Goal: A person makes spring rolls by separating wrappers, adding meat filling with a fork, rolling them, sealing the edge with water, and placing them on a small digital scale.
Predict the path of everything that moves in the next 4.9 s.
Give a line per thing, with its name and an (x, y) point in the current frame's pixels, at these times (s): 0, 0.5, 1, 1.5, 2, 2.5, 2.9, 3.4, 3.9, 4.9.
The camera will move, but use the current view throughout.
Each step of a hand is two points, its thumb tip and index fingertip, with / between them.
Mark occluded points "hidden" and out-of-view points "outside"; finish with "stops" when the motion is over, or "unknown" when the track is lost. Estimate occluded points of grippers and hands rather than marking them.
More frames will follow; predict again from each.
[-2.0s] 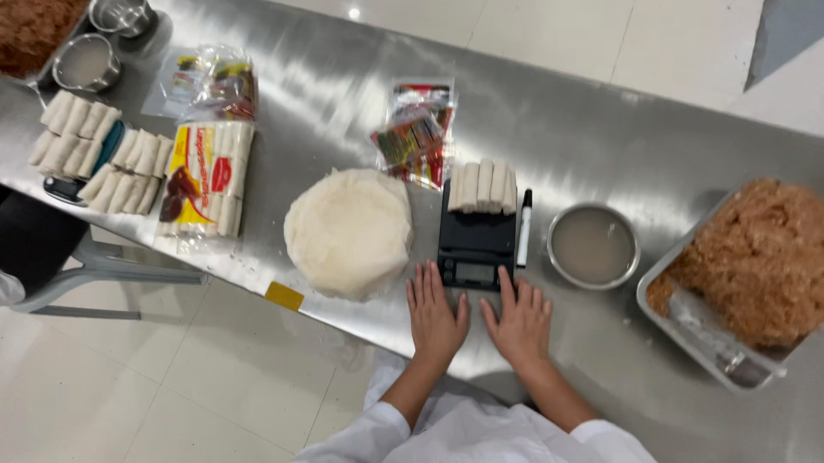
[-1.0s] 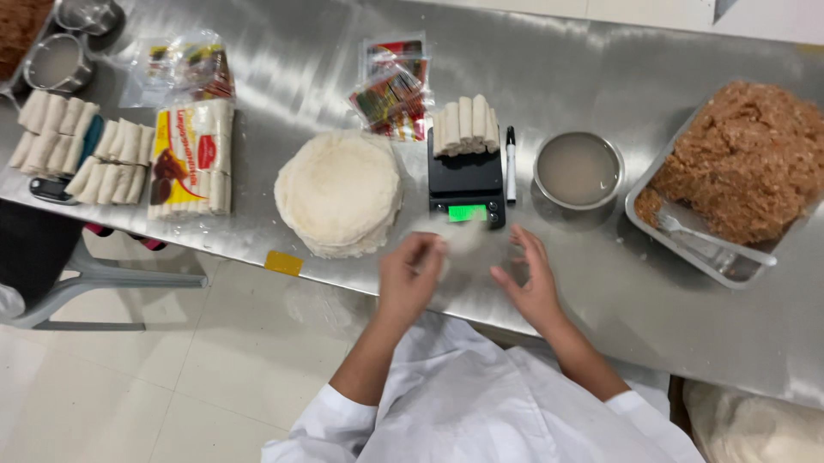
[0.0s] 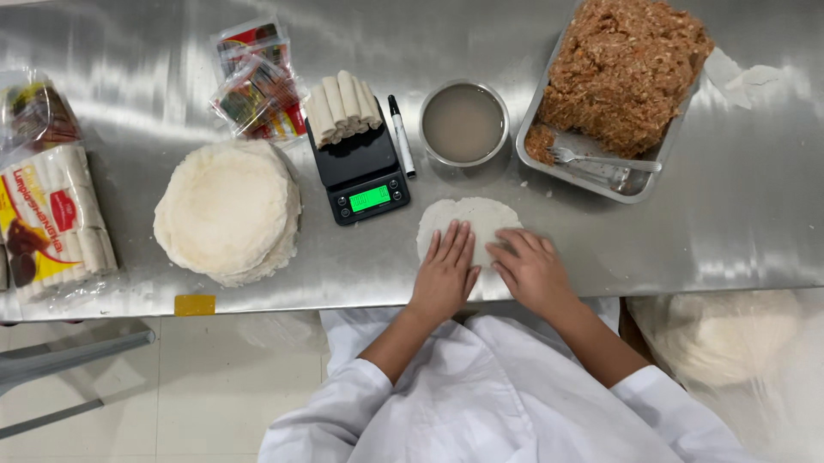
torn spring roll wrapper: (469, 242) (442, 234) (463, 233) (463, 233) (463, 233) (463, 233) (463, 233) (459, 236) (460, 235) (463, 230)
metal fork: (605, 161) (605, 161) (618, 144) (608, 140) (600, 150) (607, 172) (501, 250) (505, 245) (606, 166) (612, 178)
small portion of meat filling: hidden hidden hidden hidden (555, 152) (563, 163) (463, 261) (469, 263) (464, 262) hidden
left hand: (481, 266)/(476, 234) (496, 255)/(504, 232) (515, 264)/(502, 219) (511, 269)/(501, 227) (512, 270)/(500, 227) (476, 292)/(473, 286) (458, 287)/(457, 284) (470, 277)/(464, 259) (466, 274)/(468, 273) (446, 256)/(443, 240)
right hand: (496, 264)/(489, 251) (538, 246)/(526, 228) (644, 153)/(638, 153) (643, 162)/(614, 152) (635, 164)/(608, 161) (618, 185)/(613, 176) (521, 267)/(512, 261) (537, 250)/(537, 250) (639, 193)/(630, 177) (483, 251)/(484, 246)

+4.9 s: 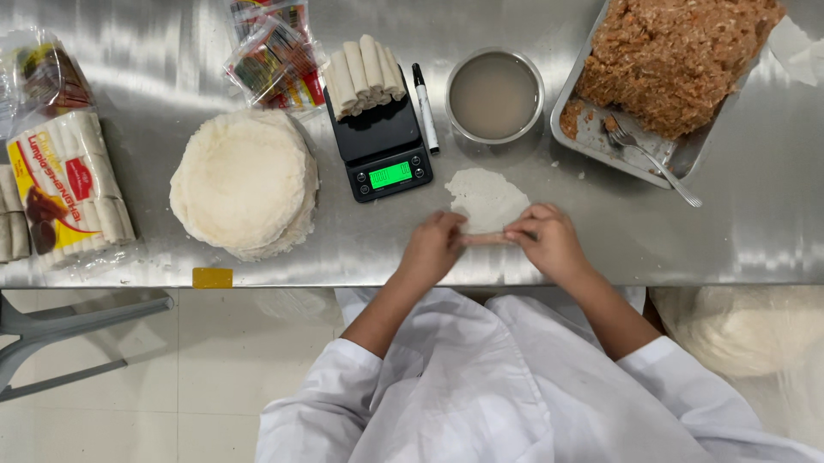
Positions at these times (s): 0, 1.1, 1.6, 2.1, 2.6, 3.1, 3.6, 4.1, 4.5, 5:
torn spring roll wrapper: (487, 213) (498, 212) (488, 212) (481, 203) (471, 216) (477, 227) stops
left hand: (467, 239)/(464, 222) (482, 241)/(507, 240) (474, 247)/(490, 229) (473, 218)/(482, 218) (478, 233)/(485, 224) (476, 245)/(483, 234) (475, 245)/(482, 233) (469, 253)/(483, 234) (468, 250)/(482, 233) (474, 248)/(483, 234)
right hand: (507, 235)/(508, 231) (524, 242)/(520, 234) (503, 246)/(493, 241) (499, 212)/(497, 211) (454, 190)/(450, 193) (449, 207)/(453, 207) (455, 203)/(458, 210) (485, 199)/(468, 199) (539, 161)/(516, 136) (474, 248)/(450, 205)

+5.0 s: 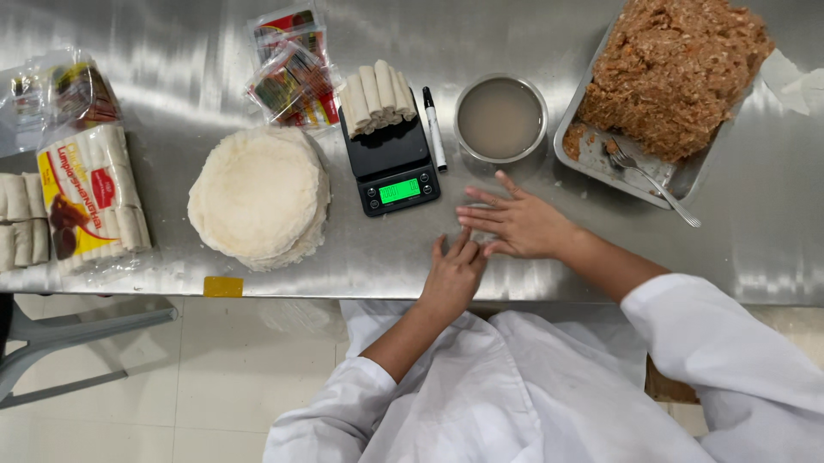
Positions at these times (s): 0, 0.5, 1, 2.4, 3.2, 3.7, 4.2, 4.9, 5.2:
torn spring roll wrapper: (483, 238) (486, 231) (482, 229) (481, 208) (484, 248) (456, 246) (348, 133) (356, 154) (356, 154)
thin round spring roll wrapper: hidden hidden hidden hidden hidden hidden hidden (253, 195) (249, 170)
bunch of round wrappers: hidden hidden hidden hidden hidden hidden hidden (253, 197) (250, 173)
left hand: (478, 262)/(488, 249) (479, 261)/(489, 247) (474, 257)/(483, 244) (464, 215)/(473, 202) (471, 254)/(474, 246) (457, 248)/(459, 233) (363, 149)/(327, 132) (316, 216)/(277, 183) (247, 181)/(259, 189)
right hand: (479, 261)/(456, 219) (508, 257)/(491, 223) (497, 258)/(492, 249) (497, 208)/(491, 203) (505, 254)/(492, 243) (477, 260)/(464, 255) (480, 266)/(476, 254) stops

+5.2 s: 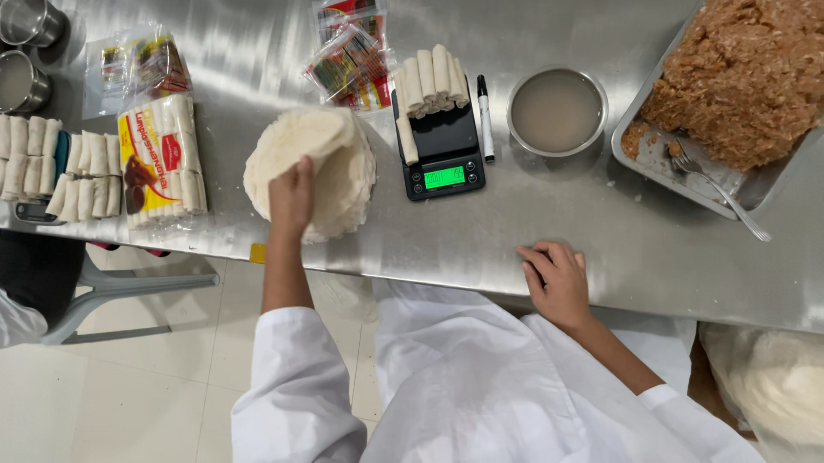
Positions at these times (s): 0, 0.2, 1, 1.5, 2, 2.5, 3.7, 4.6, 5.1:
thin round spring roll wrapper: (306, 148) (310, 168) (297, 153) (556, 242) (551, 233) (549, 242) (663, 239) (551, 240) (552, 240)
bunch of round wrappers: (306, 150) (310, 170) (297, 157) (555, 244) (551, 235) (548, 237) (318, 167) (316, 175) (316, 175)
pale round spring roll wrapper: hidden hidden (297, 155) (556, 243) (551, 234) (549, 242) (663, 240) (551, 241) (552, 241)
left hand: (305, 157)/(313, 167) (306, 151)/(323, 156) (248, 189)/(254, 189) (470, 262)/(487, 260) (530, 288)/(527, 288) (501, 272)/(505, 273) (288, 176)/(248, 170) (507, 254)/(511, 256) (501, 254)/(504, 251)
right hand: (526, 263)/(518, 251) (526, 264)/(519, 251) (517, 267)/(515, 242) (595, 247)/(606, 251) (538, 281)/(537, 271) (541, 250)/(533, 252) (695, 231)/(690, 262) (510, 258)/(513, 245) (504, 258)/(507, 246)

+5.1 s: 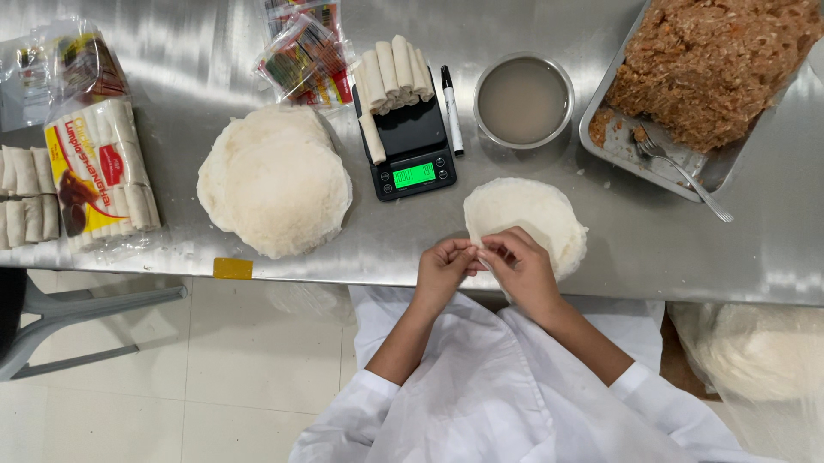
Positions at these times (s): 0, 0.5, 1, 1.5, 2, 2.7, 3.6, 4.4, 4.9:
thin round spring roll wrapper: (525, 231) (528, 236) (532, 243) (533, 241) (550, 243) (494, 257) (652, 203) (515, 239) (513, 237)
pale round spring roll wrapper: (525, 233) (528, 237) (531, 243) (532, 242) (549, 243) (492, 257) (352, 207) (278, 183) (278, 183)
left hand: (476, 249)/(478, 245) (473, 258)/(475, 255) (478, 246)/(475, 237) (472, 248)/(476, 239) (448, 229)/(452, 232) (456, 235)/(462, 227) (284, 202)/(294, 198) (476, 218)/(467, 193) (553, 256)/(550, 211)
right hand: (479, 254)/(481, 241) (489, 247)/(491, 250) (484, 258)/(485, 256) (505, 253)/(498, 240) (530, 234)/(541, 233) (521, 222)/(516, 217) (725, 188)/(716, 190) (559, 228)/(559, 213) (685, 196)/(703, 186)

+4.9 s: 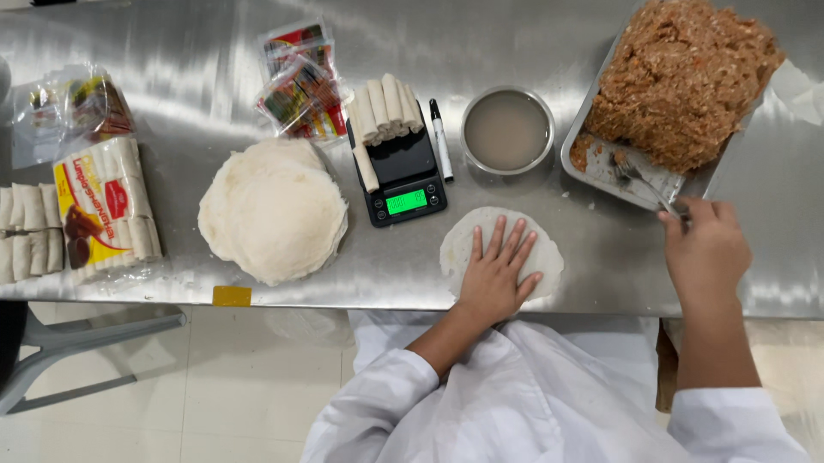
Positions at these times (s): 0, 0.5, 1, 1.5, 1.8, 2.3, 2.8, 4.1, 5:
metal fork: (650, 188) (682, 168) (637, 168) (634, 174) (639, 172) (640, 175) (540, 280) (630, 187) (660, 179)
thin round spring roll wrapper: (501, 257) (501, 257) (501, 257) (501, 257) (501, 257) (501, 257) (501, 257) (515, 248) (506, 247)
small portion of meat filling: hidden hidden (588, 154) (589, 158) (588, 158) (590, 164) (499, 276) hidden hidden
left hand: (541, 276)/(535, 232) (552, 284)/(552, 240) (552, 284)/(550, 242) (552, 282)/(551, 243) (552, 282)/(550, 241) (550, 282)/(550, 240) (490, 316)/(491, 310) (502, 261)/(494, 246) (471, 269)/(467, 259)
right hand: (664, 214)/(680, 205) (733, 215)/(702, 172) (678, 189)/(656, 171) (665, 181)/(662, 185) (683, 176)/(660, 182) (671, 188)/(661, 181) (566, 297)/(564, 291) (643, 208)/(639, 194) (498, 274)/(490, 268)

